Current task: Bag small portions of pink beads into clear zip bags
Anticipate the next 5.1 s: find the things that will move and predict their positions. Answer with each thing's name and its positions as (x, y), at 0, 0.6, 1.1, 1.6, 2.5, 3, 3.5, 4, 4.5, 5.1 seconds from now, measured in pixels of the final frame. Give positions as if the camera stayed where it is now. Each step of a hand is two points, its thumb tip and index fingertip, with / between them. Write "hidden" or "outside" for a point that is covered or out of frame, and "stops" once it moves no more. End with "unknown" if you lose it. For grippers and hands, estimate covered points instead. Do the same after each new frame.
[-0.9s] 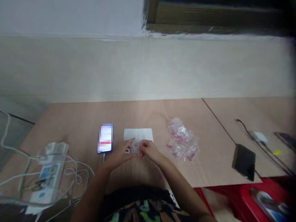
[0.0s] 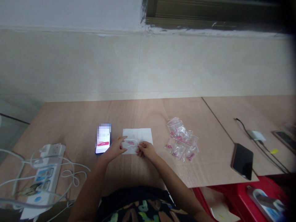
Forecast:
clear zip bag: (131, 146) (131, 142) (131, 141) (133, 141) (130, 140) (130, 141) (131, 140) (132, 139) (132, 139) (137, 143)
left hand: (126, 149)/(128, 137) (129, 142)/(130, 133) (126, 141)/(129, 134) (129, 141)/(130, 134) (124, 139)/(124, 134) (123, 140)/(123, 135) (127, 140)/(127, 133) (129, 138)/(130, 133) (129, 138)/(130, 132) (121, 148)/(120, 141)
right hand: (138, 145)/(139, 147) (137, 145)/(139, 146) (138, 142)/(140, 144) (137, 142)/(139, 144) (133, 148)/(135, 144) (134, 146)/(135, 144) (136, 144)/(136, 147) (135, 144)/(137, 146) (135, 143)/(136, 146) (143, 144)/(144, 136)

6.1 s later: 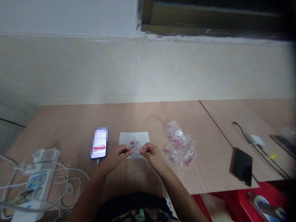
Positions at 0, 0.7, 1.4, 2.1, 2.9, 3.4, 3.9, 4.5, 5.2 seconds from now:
clear zip bag: (136, 154) (131, 126) stops
clear zip bag: (172, 151) (172, 148) (146, 151) (135, 157) (135, 158) (135, 161) (135, 161) (135, 156) (135, 161)
left hand: (132, 152)/(133, 154) (125, 127)/(126, 128) (143, 154)/(146, 154) (137, 153)/(135, 156) (137, 155)/(136, 159) (138, 156)/(136, 161) (137, 155)/(135, 162) (136, 156)/(136, 163) (136, 159)/(133, 165)
right hand: (139, 150)/(142, 153) (165, 149)/(172, 142) (152, 150)/(149, 144) (135, 156)/(133, 158) (136, 155)/(137, 158) (135, 157)/(135, 159) (135, 155)/(137, 158) (134, 154)/(136, 156) (135, 158)/(137, 159)

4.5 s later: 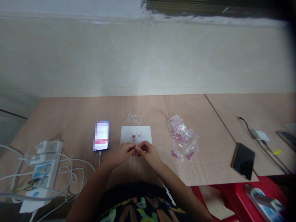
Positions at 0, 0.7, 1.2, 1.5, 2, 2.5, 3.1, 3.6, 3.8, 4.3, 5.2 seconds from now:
clear zip bag: (136, 150) (136, 154) (135, 144) (133, 146) (132, 142) (132, 140) (131, 139) (131, 138) (131, 138) (130, 139) (130, 140)
left hand: (138, 150)/(137, 156) (137, 152)/(135, 158) (135, 148)/(133, 151) (132, 149)/(131, 146) (128, 147)/(128, 137) (128, 146)/(128, 135) (129, 139)/(129, 132) (129, 140)/(128, 132) (129, 140)/(128, 132) (128, 141)/(127, 133) (128, 143)/(127, 135)
right hand: (136, 147)/(138, 149) (137, 151)/(139, 153) (138, 147)/(138, 148) (140, 145)/(138, 147) (137, 145)/(139, 140) (138, 142)/(139, 144) (138, 142)/(139, 145) (138, 142)/(139, 144) (139, 142)/(139, 145) (139, 143)/(139, 145) (137, 142)/(137, 142)

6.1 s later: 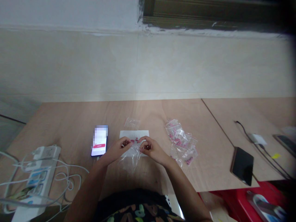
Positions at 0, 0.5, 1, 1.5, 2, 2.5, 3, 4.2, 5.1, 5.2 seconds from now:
clear zip bag: (134, 152) (137, 156) (139, 155) (140, 156) (138, 151) (132, 122) stops
clear zip bag: (177, 155) (177, 155) (177, 155) (177, 155) (177, 155) (176, 146) (167, 153) (137, 163) (136, 154) (136, 154)
left hand: (132, 144)/(131, 146) (133, 146)/(132, 149) (136, 147)/(134, 153) (133, 150)/(132, 154) (129, 150)/(129, 155) (126, 124)/(125, 128) (131, 134)/(131, 138) (138, 159)/(134, 163) (132, 156)/(138, 149) (130, 155)/(136, 150)
right hand: (140, 150)/(140, 143) (142, 144)/(143, 146) (138, 146)/(138, 148) (141, 144)/(140, 149) (141, 145)/(143, 148) (167, 145)/(171, 139) (168, 150)/(165, 143) (137, 159)/(139, 165) (140, 156)/(139, 159) (141, 156)/(141, 159)

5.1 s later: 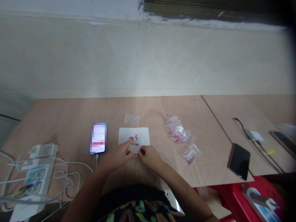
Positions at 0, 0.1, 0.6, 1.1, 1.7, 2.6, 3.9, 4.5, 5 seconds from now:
clear zip bag: (136, 151) (136, 151) (134, 145) (128, 144) (128, 142) (125, 137) (123, 134) (123, 131) hidden
pink bead: hidden hidden hidden hidden (153, 145) (170, 152) (141, 134) (144, 136) (144, 136)
left hand: (132, 154)/(138, 146) (130, 153)/(136, 148) (131, 152)/(133, 140) (124, 149)/(124, 140) (125, 146)/(123, 136) (120, 142)/(117, 135) (118, 140)/(115, 135) (117, 138)/(113, 134) unknown
right hand: (140, 153)/(139, 156) (140, 153)/(141, 156) (140, 145)/(141, 147) (135, 147)/(136, 148) (135, 145)/(136, 146) (170, 154)/(168, 152) (141, 136)/(138, 134) (175, 109)/(173, 110) (184, 96)/(186, 96)

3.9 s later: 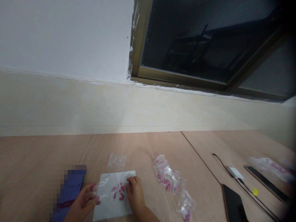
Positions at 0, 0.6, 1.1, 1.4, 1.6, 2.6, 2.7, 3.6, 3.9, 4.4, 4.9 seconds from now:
clear zip bag: (107, 186) (105, 183) hidden hidden hidden (116, 196) (115, 197) outside outside outside outside
right hand: (129, 185)/(126, 182) (163, 148)/(161, 148) (170, 133)/(171, 133) (171, 134)/(171, 134) (163, 135)/(164, 135) (129, 188)/(128, 197) (130, 189)/(128, 197) (127, 212)/(129, 215) (127, 211)/(127, 213) (127, 206)/(127, 209) (131, 203)/(133, 208)

